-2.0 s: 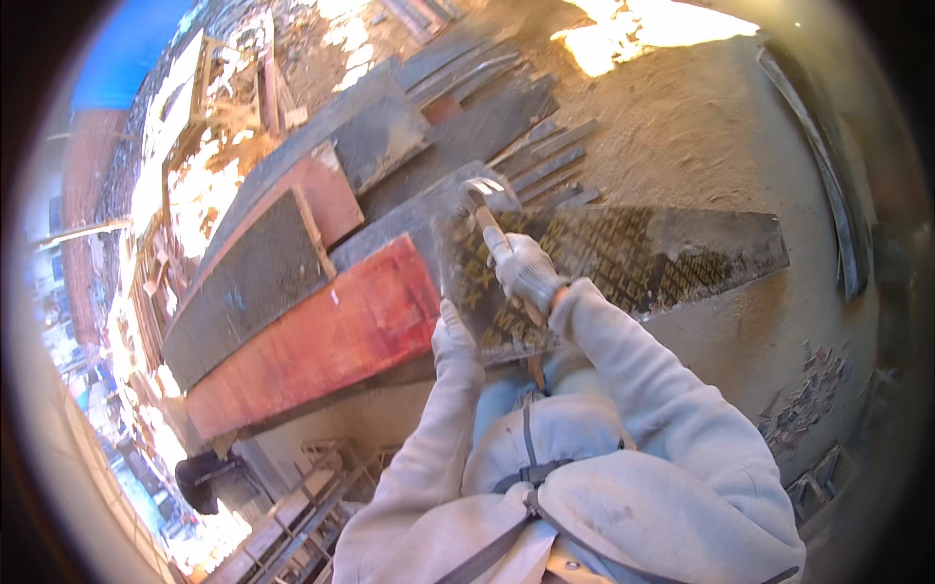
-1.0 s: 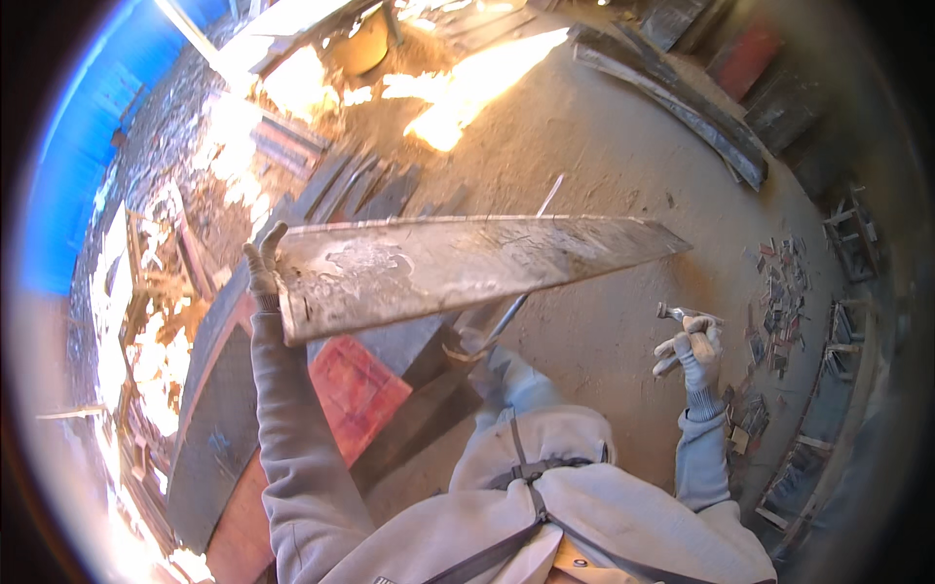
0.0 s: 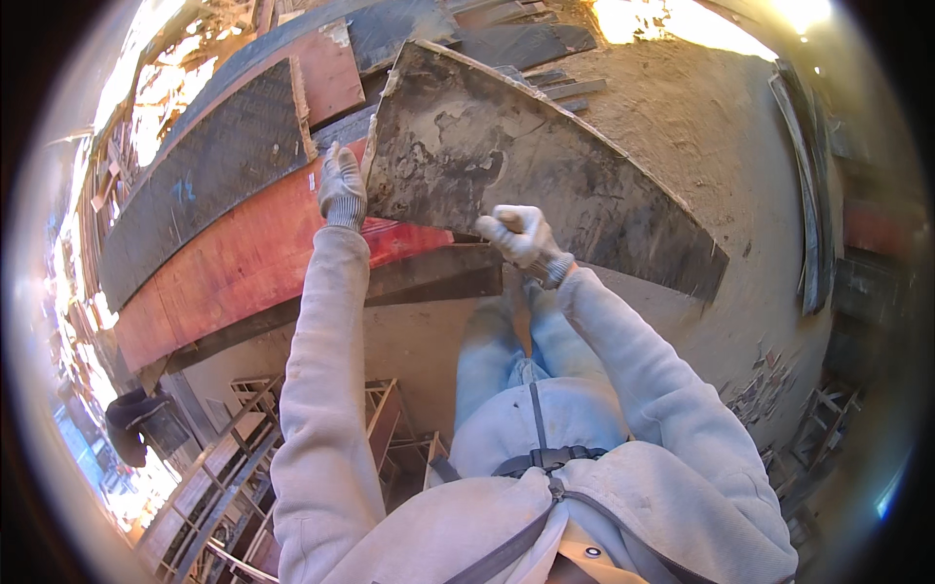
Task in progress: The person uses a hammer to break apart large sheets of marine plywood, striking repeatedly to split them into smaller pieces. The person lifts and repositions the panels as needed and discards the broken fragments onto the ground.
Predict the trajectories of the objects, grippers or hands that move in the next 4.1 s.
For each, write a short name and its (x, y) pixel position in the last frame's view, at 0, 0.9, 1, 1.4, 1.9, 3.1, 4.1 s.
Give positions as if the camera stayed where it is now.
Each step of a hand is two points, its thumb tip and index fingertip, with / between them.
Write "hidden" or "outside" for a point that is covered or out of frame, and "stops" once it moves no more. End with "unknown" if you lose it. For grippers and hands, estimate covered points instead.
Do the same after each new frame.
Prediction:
claw hammer with wooden handle: (508, 225) (497, 199) (440, 193) (449, 226) (647, 237) (684, 157) (638, 118)
dark cement-stained plywood panel: (533, 175) (531, 171) (537, 165) (538, 170) (557, 197) (555, 231) (538, 231)
left hand: (345, 149)/(333, 145) (337, 169)/(349, 160) (341, 170)/(356, 161) (367, 163)/(366, 155) (340, 175)/(336, 170) (317, 166)/(318, 176) (316, 177)/(307, 196)
right hand: (479, 222)/(496, 241) (476, 201)/(496, 219) (391, 170)/(417, 194) (442, 271)/(476, 271) (635, 229)/(648, 256) (733, 163)/(731, 177) (628, 107)/(631, 123)

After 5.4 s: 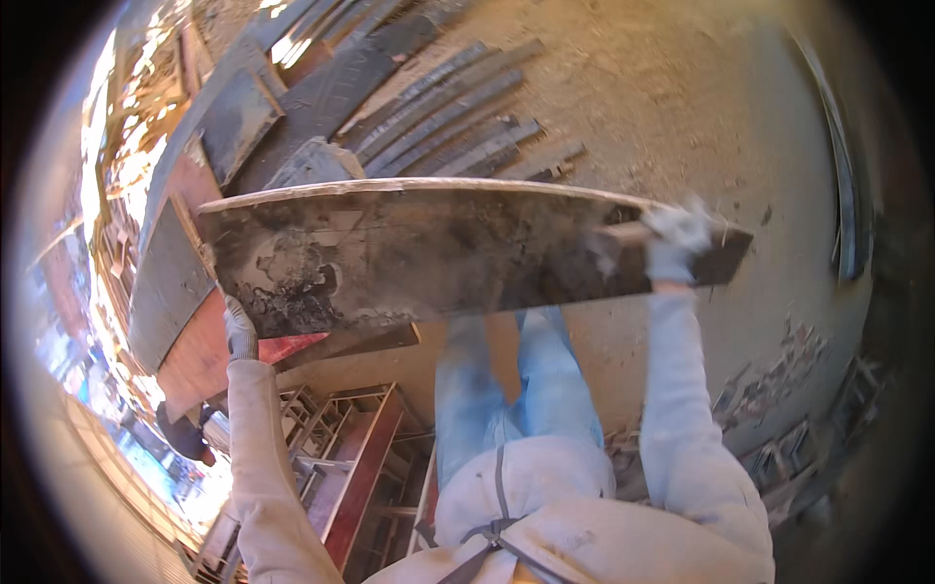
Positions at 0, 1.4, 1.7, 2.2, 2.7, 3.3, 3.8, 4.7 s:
claw hammer with wooden handle: (628, 237) (313, 191) (361, 187) (303, 166) (328, 224) (691, 378) (736, 290) (732, 241)
dark cement-stained plywood panel: (460, 251) (426, 224) (439, 225) (428, 229) (476, 232) (511, 239) (585, 239) (604, 255)
left hand: (228, 295)/(237, 294) (255, 294)/(247, 293) (256, 292)/(248, 296) (256, 292)/(247, 295) (256, 295)/(254, 293) (232, 271)/(238, 271) (484, 345)/(485, 344) (560, 286)/(557, 286)
right hand: (689, 206)/(679, 226) (277, 157)/(300, 175) (344, 159)/(357, 182) (259, 148)/(275, 159) (291, 222)/(316, 223) (749, 376)/(730, 387) (774, 297)/(766, 303) (770, 232)/(764, 238)

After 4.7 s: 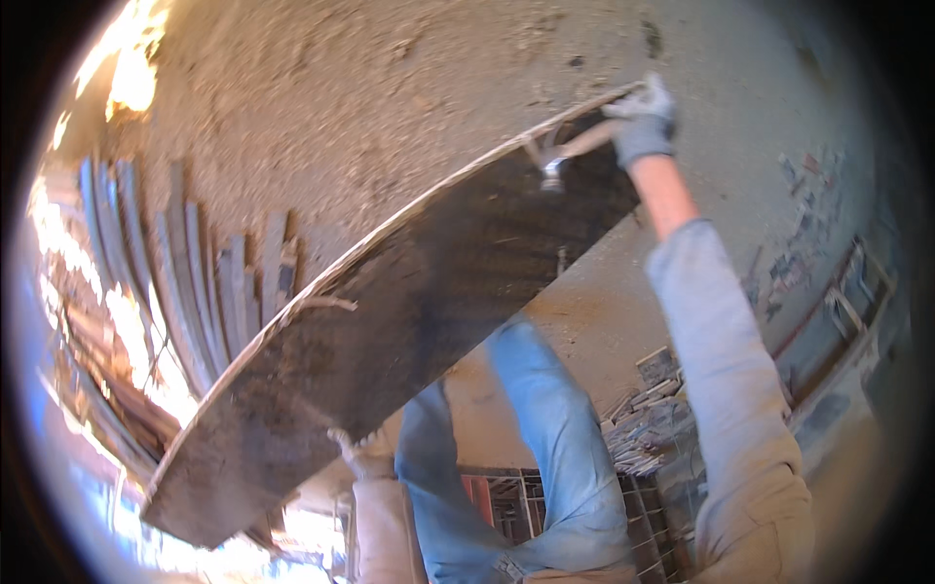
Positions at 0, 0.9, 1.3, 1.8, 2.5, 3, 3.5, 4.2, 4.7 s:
claw hammer with wooden handle: (581, 143) (524, 272) (654, 235) (667, 135) (713, 152) (705, 143) (693, 144) (597, 312) (547, 405)
dark cement-stained plywood panel: (402, 307) (425, 293) (426, 279) (469, 255) (466, 284) (426, 310) (456, 275) (409, 302) (316, 369)
left hand: (325, 430)/(343, 412) (328, 423)/(346, 408) (329, 413)/(345, 397) (306, 440)/(318, 427) (318, 438)/(322, 423) (323, 435)/(337, 419) (318, 432)/(324, 417) (333, 422)/(345, 400) (312, 444)/(325, 431)
right hand: (652, 71)/(645, 94) (515, 217)/(534, 255) (724, 180)/(719, 210) (709, 97)/(710, 108) (763, 136)/(754, 148) (758, 137)/(757, 148) (752, 149)/(745, 162) (640, 220)/(655, 255) (548, 314)/(540, 333)

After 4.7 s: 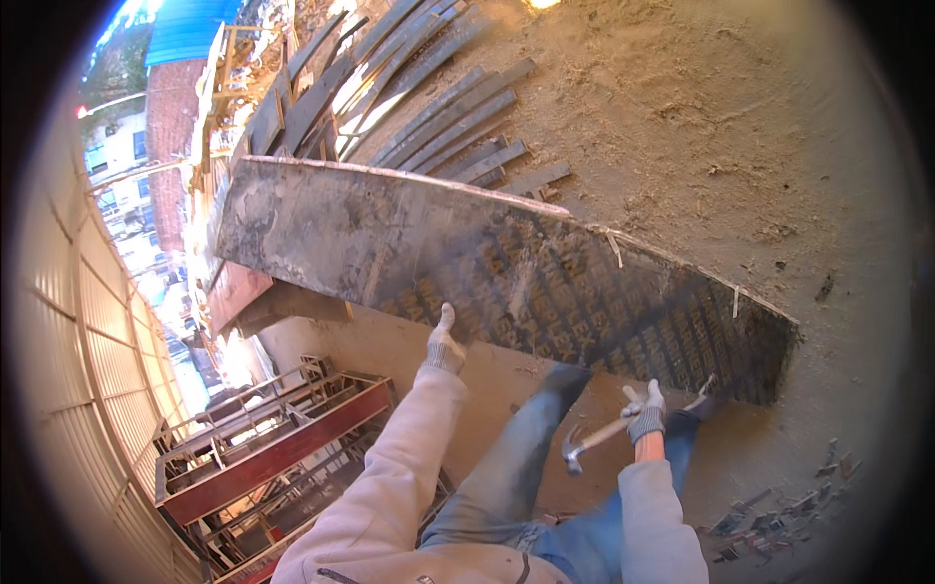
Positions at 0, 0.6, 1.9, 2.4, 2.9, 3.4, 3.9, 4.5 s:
claw hammer with wooden handle: (600, 435) (509, 215) (629, 438) hidden (869, 491) (385, 443) (300, 295) (246, 203)
dark cement-stained plywood panel: (489, 270) (464, 254) (560, 275) hidden hidden hidden hidden hidden
left hand: (446, 303)/(458, 307) (468, 305)/(477, 332) (483, 282)/(488, 296) unknown
right hand: (658, 380)/(640, 388) (482, 149)/(498, 181) (692, 369)/(684, 377) unknown

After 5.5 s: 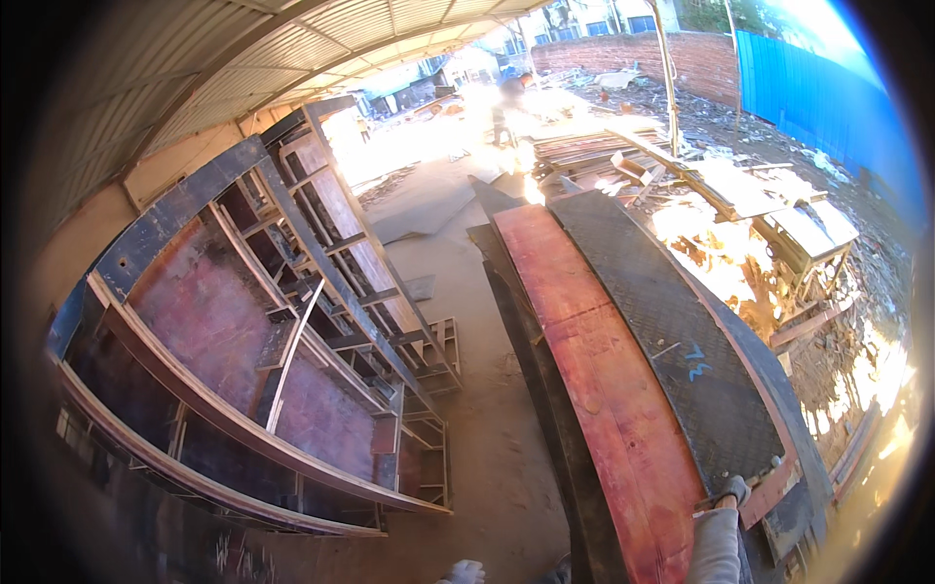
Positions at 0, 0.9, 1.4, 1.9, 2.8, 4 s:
claw hammer with wooden handle: (754, 480) (760, 493) (752, 506) (713, 536) outside outside
dark plywood panel with blue marking: (679, 343) (687, 361) (683, 357) (661, 367) (646, 475) (639, 556)
left hand: (473, 560)/(479, 564) (466, 573)/(464, 574) (478, 573)/(477, 571) (642, 499)/(639, 502) outside outside
right hand: (741, 475)/(737, 477) (750, 482)/(744, 487) (756, 491)/(751, 492) (718, 522)/(719, 522) outside outside

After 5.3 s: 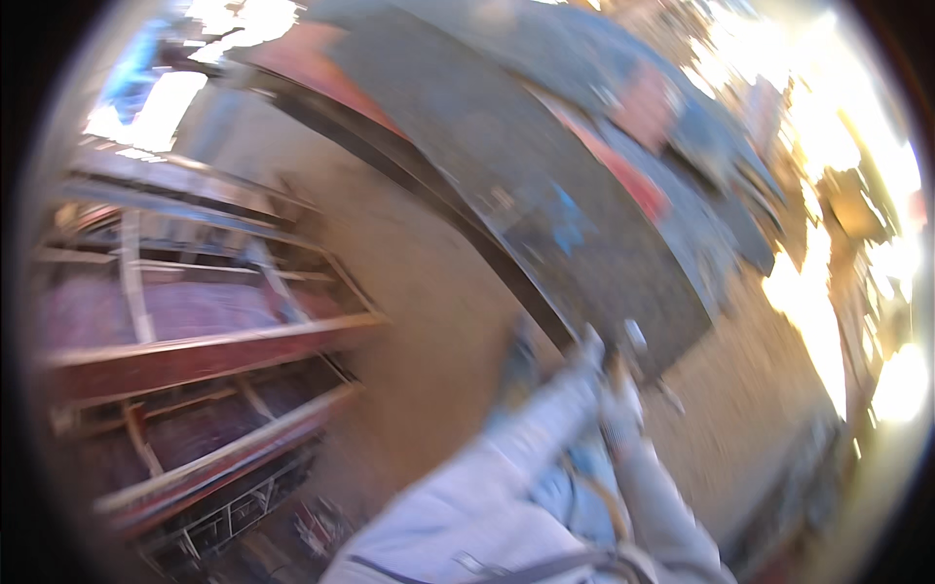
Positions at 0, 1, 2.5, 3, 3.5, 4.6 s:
claw hammer with wooden handle: (619, 365) (626, 370) (627, 398) (671, 392) (625, 418) (675, 425)
dark plywood panel with blue marking: (533, 204) (560, 209) (550, 217) (555, 221) (559, 221) (572, 222)
left hand: (591, 331)/(609, 348) (590, 334)/(608, 344) (574, 343)/(598, 355) (574, 346)/(600, 357) (577, 348)/(595, 362) (590, 346)/(601, 362)
right hand: (597, 388)/(609, 373) (629, 389)/(614, 399) (621, 422)/(626, 426) (653, 409)/(652, 419) (621, 438)/(634, 432) (653, 441)/(658, 433)

